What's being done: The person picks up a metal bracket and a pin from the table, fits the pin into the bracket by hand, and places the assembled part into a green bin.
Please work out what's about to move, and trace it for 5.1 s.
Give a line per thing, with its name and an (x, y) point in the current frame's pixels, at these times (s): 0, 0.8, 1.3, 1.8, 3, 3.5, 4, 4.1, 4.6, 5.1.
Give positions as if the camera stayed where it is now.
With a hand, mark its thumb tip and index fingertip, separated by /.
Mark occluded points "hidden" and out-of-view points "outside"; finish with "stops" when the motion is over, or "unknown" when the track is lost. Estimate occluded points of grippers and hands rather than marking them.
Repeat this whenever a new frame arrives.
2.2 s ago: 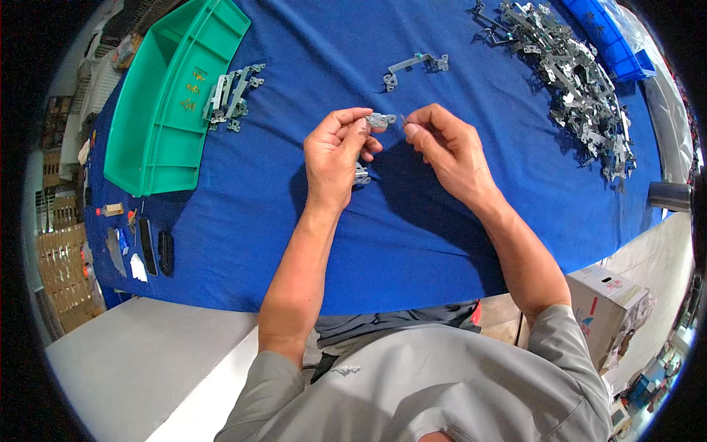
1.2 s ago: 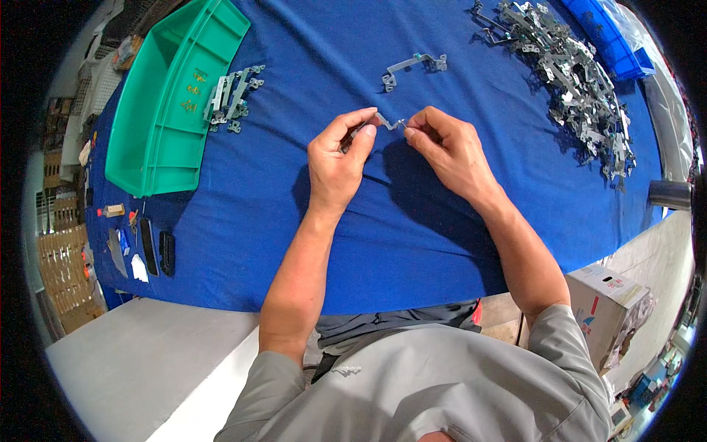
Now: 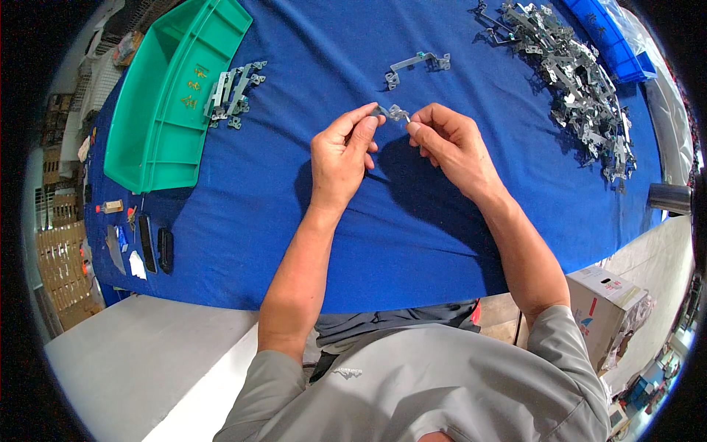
bent metal bracket: (380, 113) (393, 122) (375, 110) (381, 111) (379, 111) (391, 117) (403, 130) (396, 122) (378, 111) (393, 118)
thin metal pin: (408, 119) (408, 121) (415, 112) (409, 120) (408, 119) (410, 123) (423, 115) (431, 111) (405, 120) (410, 121)
left hand: (372, 118)/(376, 105) (382, 133)/(387, 115) (368, 116)/(373, 104) (372, 119)/(376, 105) (370, 116)/(375, 104) (383, 130)/(385, 110) (392, 136)/(396, 121) (384, 129)/(388, 116) (371, 117)/(375, 105) (383, 130)/(387, 112)
right hand: (411, 125)/(409, 131) (415, 121)/(406, 121) (420, 116)/(415, 123) (412, 128)/(414, 130) (411, 124)/(409, 132) (413, 126)/(412, 129) (420, 114)/(414, 123) (428, 104)/(421, 114) (410, 124)/(408, 132) (414, 122)/(411, 127)

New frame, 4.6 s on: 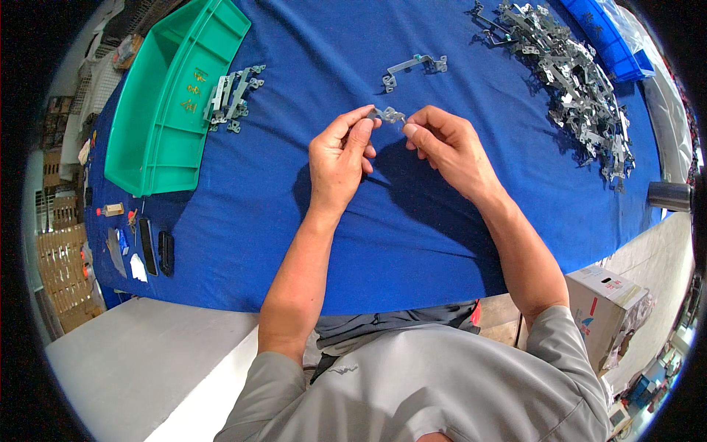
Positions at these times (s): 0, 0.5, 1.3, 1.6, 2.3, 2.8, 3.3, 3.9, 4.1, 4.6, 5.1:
bent metal bracket: (376, 114) (391, 121) (376, 114) (382, 116) (399, 128) (374, 112) (387, 118) (401, 128) (374, 111) (379, 114) (391, 121)
thin metal pin: (403, 123) (408, 123) (403, 124) (406, 126) (420, 121) (405, 121) (409, 126) (429, 112) (408, 120) stops
left hand: (369, 120)/(373, 108) (381, 132)/(385, 114) (366, 118)/(371, 107) (374, 127)/(376, 110) (389, 138)/(393, 124) (364, 117)/(371, 107) (379, 130)/(380, 112) (385, 133)/(389, 120) (365, 119)/(370, 107) (370, 121)/(373, 109) (383, 134)/(384, 115)
right hand: (408, 127)/(406, 134) (411, 124)/(409, 129) (405, 128)/(403, 136) (408, 130)/(410, 133) (419, 111)/(414, 122) (409, 124)/(406, 134) (410, 130)/(410, 131) (425, 107)/(419, 113) (413, 122)/(409, 129) (408, 129)/(408, 135) (412, 127)/(409, 130)

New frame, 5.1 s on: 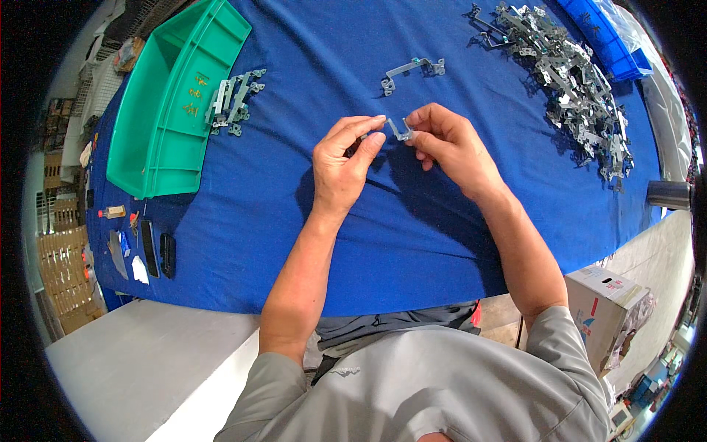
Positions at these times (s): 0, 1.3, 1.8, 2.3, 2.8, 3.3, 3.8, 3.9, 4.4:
bent metal bracket: (390, 124) (383, 118) (394, 127) (378, 115) (386, 119) (381, 116) (382, 117) (383, 117) (397, 128)
thin metal pin: (407, 126) (406, 126) (404, 126) (401, 125) (406, 126) (429, 114) (405, 126) (405, 126) (412, 118)
right hand: (410, 129)/(407, 132) (407, 133)/(410, 134) (407, 133)/(408, 128) (405, 129)/(402, 137) (406, 129)/(408, 128) (424, 111)/(418, 115) (409, 131)/(410, 134) (409, 132)/(413, 134) (414, 122)/(417, 120)

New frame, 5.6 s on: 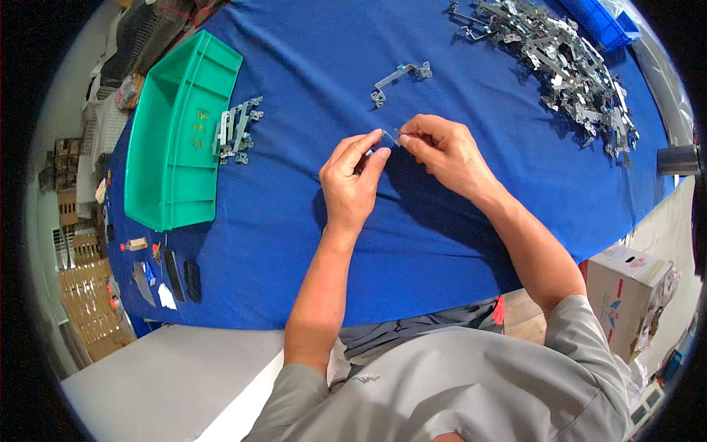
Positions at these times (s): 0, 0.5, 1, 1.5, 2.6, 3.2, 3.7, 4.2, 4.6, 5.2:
bent metal bracket: (397, 75) (397, 75) (397, 75) (397, 75) (397, 75) (371, 94) (328, 155) (362, 138) (368, 137) (390, 149)
left hand: (384, 150)/(380, 131) (367, 140)/(365, 127) (373, 144)/(367, 128) (386, 150)/(382, 134) (263, 112)/(255, 87) (358, 99)/(362, 89) (314, 144)/(322, 129) (352, 139)/(360, 128) (367, 144)/(369, 131) (384, 159)/(384, 141)
right hand: (405, 140)/(407, 136) (396, 145)/(396, 148) (402, 142)/(405, 142) (407, 139)/(409, 135) (403, 123)/(406, 126) (393, 125)/(396, 127) (393, 139)/(392, 138) (399, 140)/(401, 143) (404, 140)/(407, 138) (403, 143)/(398, 145)

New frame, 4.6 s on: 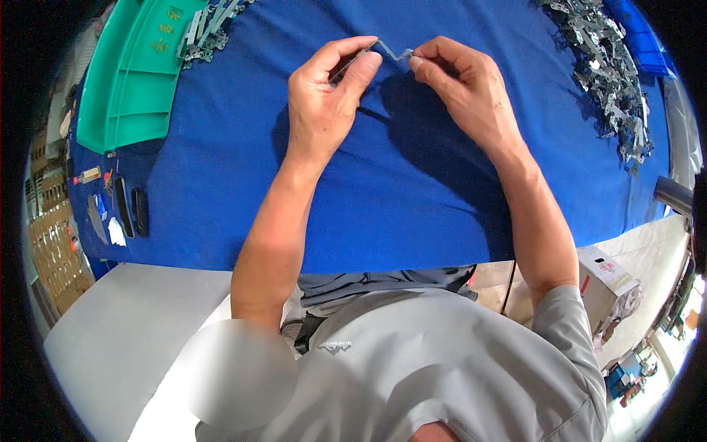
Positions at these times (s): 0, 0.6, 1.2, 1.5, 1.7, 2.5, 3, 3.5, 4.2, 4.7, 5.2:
bent metal bracket: (374, 45) (399, 64) (372, 48) (384, 52) (392, 60) (372, 49) (393, 60) (369, 47) (388, 53) (378, 50) (373, 44)
thin metal pin: (410, 56) (412, 54) (405, 60) (406, 63) (404, 63) (404, 61) (406, 61) (400, 60) (405, 61) (431, 53) (405, 60)
left hand: (368, 56)/(373, 44) (386, 77)/(390, 57) (364, 55)/(366, 45) (373, 69)/(376, 49) (377, 76)/(380, 56) (360, 55)/(364, 44) (382, 74)/(382, 54) (355, 51)/(362, 46) (379, 68)/(377, 50) (368, 59)/(373, 51) (367, 59)/(366, 45)
right hand: (414, 62)/(416, 62) (413, 64)/(405, 67) (409, 66)/(410, 72) (410, 64)/(407, 67) (412, 62)/(404, 68) (408, 67)/(407, 73) (416, 59)/(406, 66) (406, 66)/(404, 72) (414, 62)/(407, 65) (424, 49)/(417, 55) (410, 67)/(411, 69)

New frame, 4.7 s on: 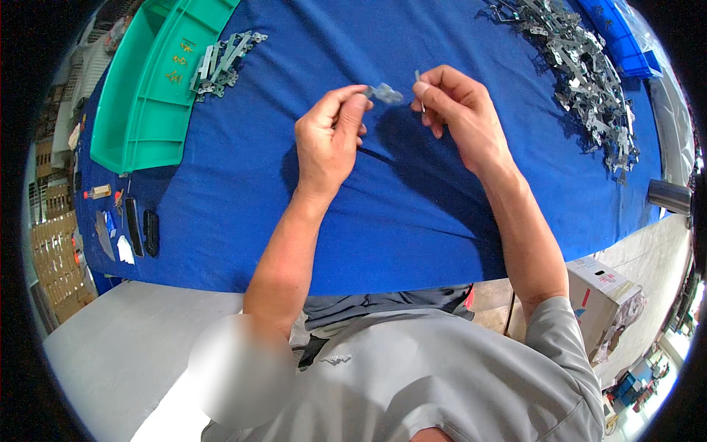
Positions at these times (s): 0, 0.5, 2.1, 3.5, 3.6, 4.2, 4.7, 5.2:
bent metal bracket: (372, 92) (368, 86) (387, 96) (389, 99) (394, 102) (361, 89) (376, 91) (394, 104)
thin metal pin: (420, 90) (398, 97) (404, 94) (397, 92) (399, 96) (392, 96) (395, 99) (411, 93)
left hand: (364, 99)/(368, 90) (363, 98)/(362, 85) (379, 110)/(377, 92) (379, 111)/(377, 91) (383, 113)/(381, 94) (349, 91)/(355, 87) (368, 102)/(366, 86) (384, 112)/(383, 97)
right hand: (413, 87)/(408, 93) (402, 104)/(403, 105) (409, 96)/(400, 101) (405, 100)/(399, 104) (405, 101)/(400, 107) (398, 104)/(397, 112) (404, 109)/(403, 105) (413, 90)/(405, 96)

